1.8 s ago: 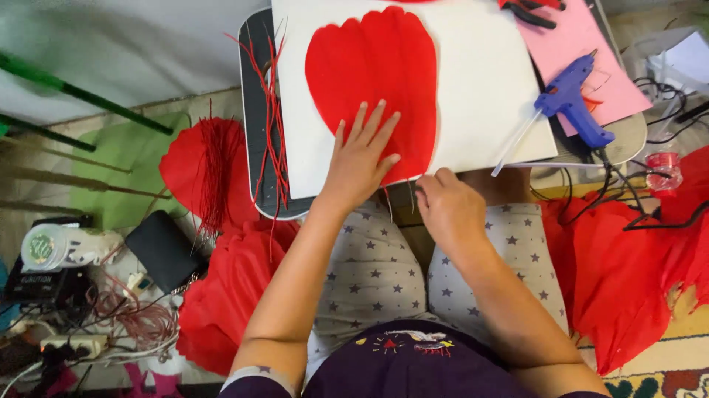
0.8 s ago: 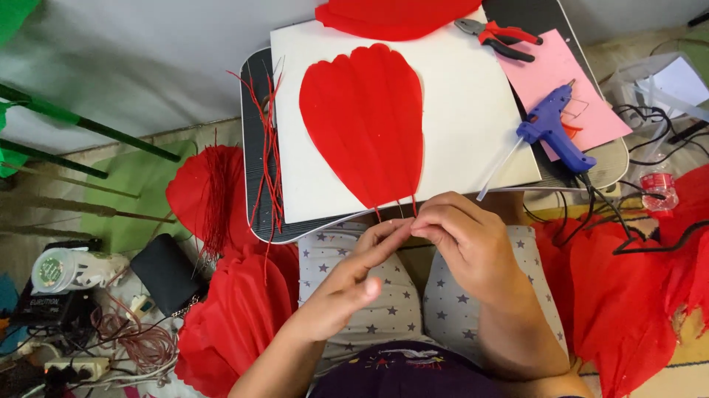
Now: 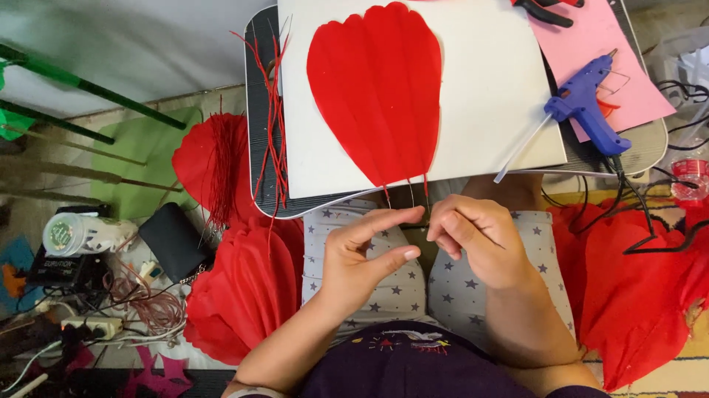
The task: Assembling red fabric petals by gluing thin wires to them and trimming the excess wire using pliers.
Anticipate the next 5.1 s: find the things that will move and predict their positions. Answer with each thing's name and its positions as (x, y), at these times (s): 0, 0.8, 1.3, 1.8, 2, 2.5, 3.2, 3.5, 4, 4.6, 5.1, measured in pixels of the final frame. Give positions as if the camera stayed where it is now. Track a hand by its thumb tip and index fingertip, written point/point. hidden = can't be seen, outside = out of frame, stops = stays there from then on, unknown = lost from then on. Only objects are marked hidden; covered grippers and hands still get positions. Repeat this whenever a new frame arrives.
red fabric petal with wire ribs: (379, 88) (379, 88) (379, 88) (379, 88) (379, 88) (379, 88) (374, 88) (365, 90) (362, 95) (366, 92) (371, 94)
left hand: (424, 256)/(417, 212) (378, 216)/(369, 181) (379, 218)/(377, 214) (334, 203)/(338, 219) (393, 312)/(410, 282) (387, 286)/(395, 259) (387, 192)/(374, 148) (377, 191)/(378, 152) (394, 182)/(379, 149) (388, 127)/(385, 114) (326, 82)/(328, 80)
right hand: (448, 208)/(430, 242) (422, 233)/(389, 212) (414, 238)/(384, 222) (418, 242)/(391, 213) (446, 245)/(440, 235) (481, 181)/(507, 220) (412, 202)/(418, 186) (421, 194)/(423, 179) (410, 203)/(410, 186) stops

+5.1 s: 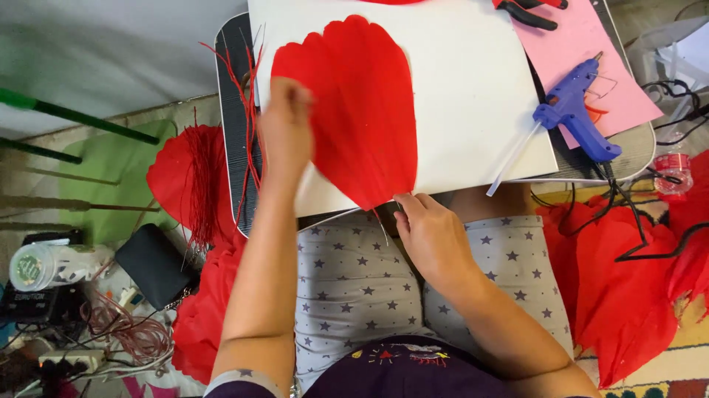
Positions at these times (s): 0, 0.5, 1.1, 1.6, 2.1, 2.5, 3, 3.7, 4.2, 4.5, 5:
left hand: (304, 95)/(307, 92) (297, 100)/(292, 96) (327, 293)/(341, 301) (346, 302)/(358, 274) (367, 188)/(350, 153) (385, 192)/(359, 154) (359, 167)/(360, 144) (381, 182)/(384, 147) (384, 184)/(381, 146) (390, 183)/(381, 143) (390, 183)/(381, 143)
right hand: (399, 215)/(395, 201) (395, 217)/(395, 201) (374, 125)/(375, 130) (415, 285)/(419, 284) (402, 206)/(405, 195) (399, 214)/(395, 201) (396, 215)/(394, 200) (397, 214)/(395, 201) (413, 200)/(418, 195) (406, 207)/(411, 193) (401, 207)/(399, 196)

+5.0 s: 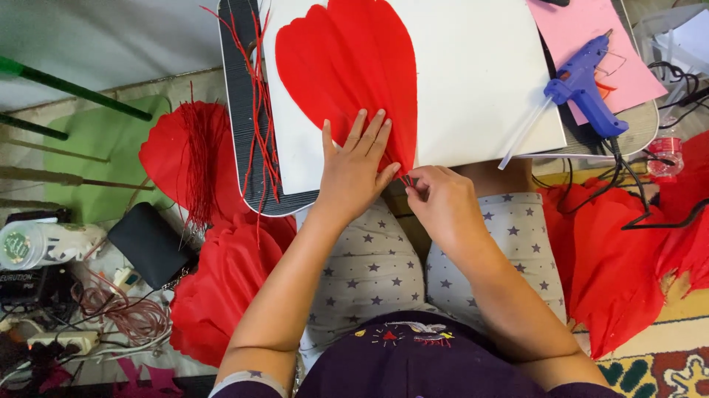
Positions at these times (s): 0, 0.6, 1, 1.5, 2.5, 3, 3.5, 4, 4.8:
left hand: (399, 165)/(390, 123) (400, 164)/(396, 125) (393, 165)/(388, 123) (398, 162)/(387, 125) (394, 163)/(387, 123) (394, 163)/(395, 132) (395, 160)/(395, 132) (380, 157)/(382, 121) (380, 174)/(385, 164)
right hand: (410, 189)/(409, 177) (403, 195)/(406, 179) (412, 188)/(414, 176) (407, 190)/(406, 178) (412, 188)/(405, 164) (406, 190)/(399, 166) (406, 191)/(402, 171) (401, 193)/(402, 174) (412, 174)/(410, 165)

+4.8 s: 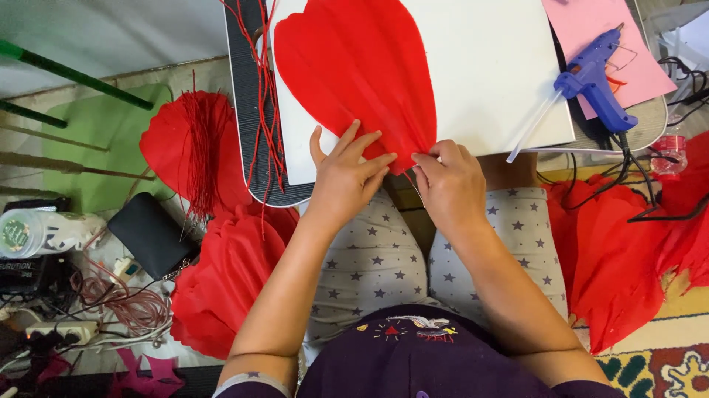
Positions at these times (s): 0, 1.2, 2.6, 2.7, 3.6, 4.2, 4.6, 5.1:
red fabric petal with wire ribs: (361, 74) (359, 80) (355, 79) (358, 80) (360, 79) (340, 77) (344, 71) (346, 70)
left hand: (386, 167)/(391, 157) (393, 161)/(395, 149) (396, 160)/(395, 141) (396, 163)/(394, 143) (380, 168)/(395, 143) (403, 160)/(392, 146) (399, 151)/(393, 141) (397, 150)/(388, 126)
right hand: (418, 168)/(416, 158) (429, 164)/(430, 158) (414, 188)/(426, 179) (416, 190)/(427, 184) (410, 191)/(419, 190) (415, 176)/(425, 173) (416, 179)/(421, 176) (412, 185)/(414, 182)

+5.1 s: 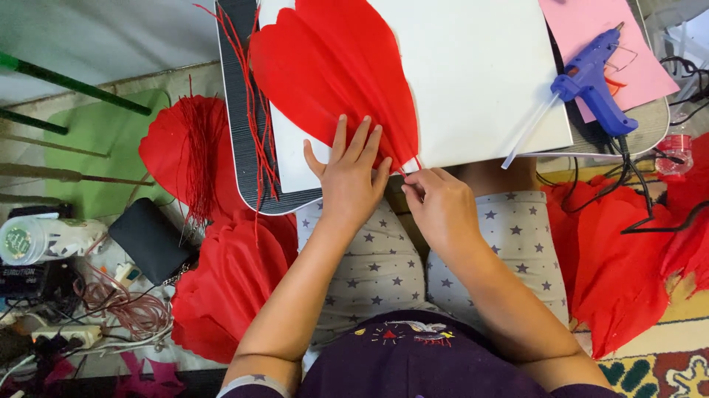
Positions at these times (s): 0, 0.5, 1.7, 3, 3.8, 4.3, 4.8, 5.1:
left hand: (390, 153)/(381, 129) (389, 150)/(386, 135) (393, 159)/(381, 125) (387, 167)/(368, 140) (385, 165)/(367, 139) (378, 157)/(372, 141) (388, 157)/(382, 142) (389, 156)/(382, 135)
right hand: (406, 188)/(408, 185) (417, 175)/(419, 170) (424, 170)/(431, 167) (422, 174)/(419, 165) (404, 182)/(396, 172) (399, 183)/(394, 173) (404, 182)/(400, 175) (403, 179)/(401, 175)

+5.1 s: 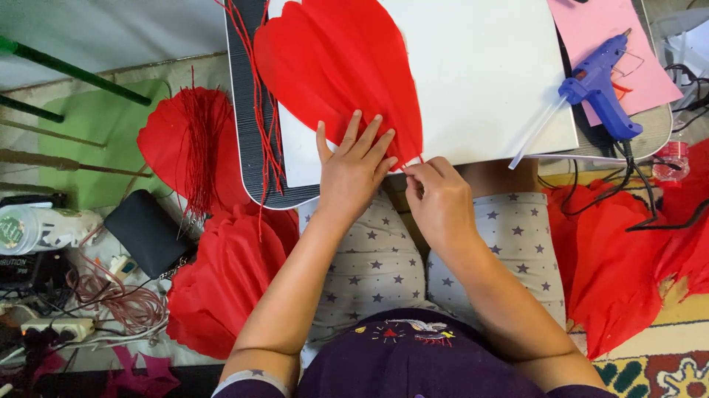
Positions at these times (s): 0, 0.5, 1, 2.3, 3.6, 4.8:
red fabric petal with wire ribs: (340, 74) (342, 72) (337, 73) (341, 73) (360, 79) (368, 78)
left hand: (397, 153)/(392, 132) (396, 155)/(392, 133) (397, 155)/(394, 129) (393, 152)/(391, 123) (427, 181)/(430, 135) (426, 201)/(448, 153)
right hand: (411, 178)/(409, 174) (422, 177)/(423, 172) (410, 182)/(411, 178) (410, 183)/(415, 181) (447, 173)/(436, 186) (484, 212)/(482, 199)

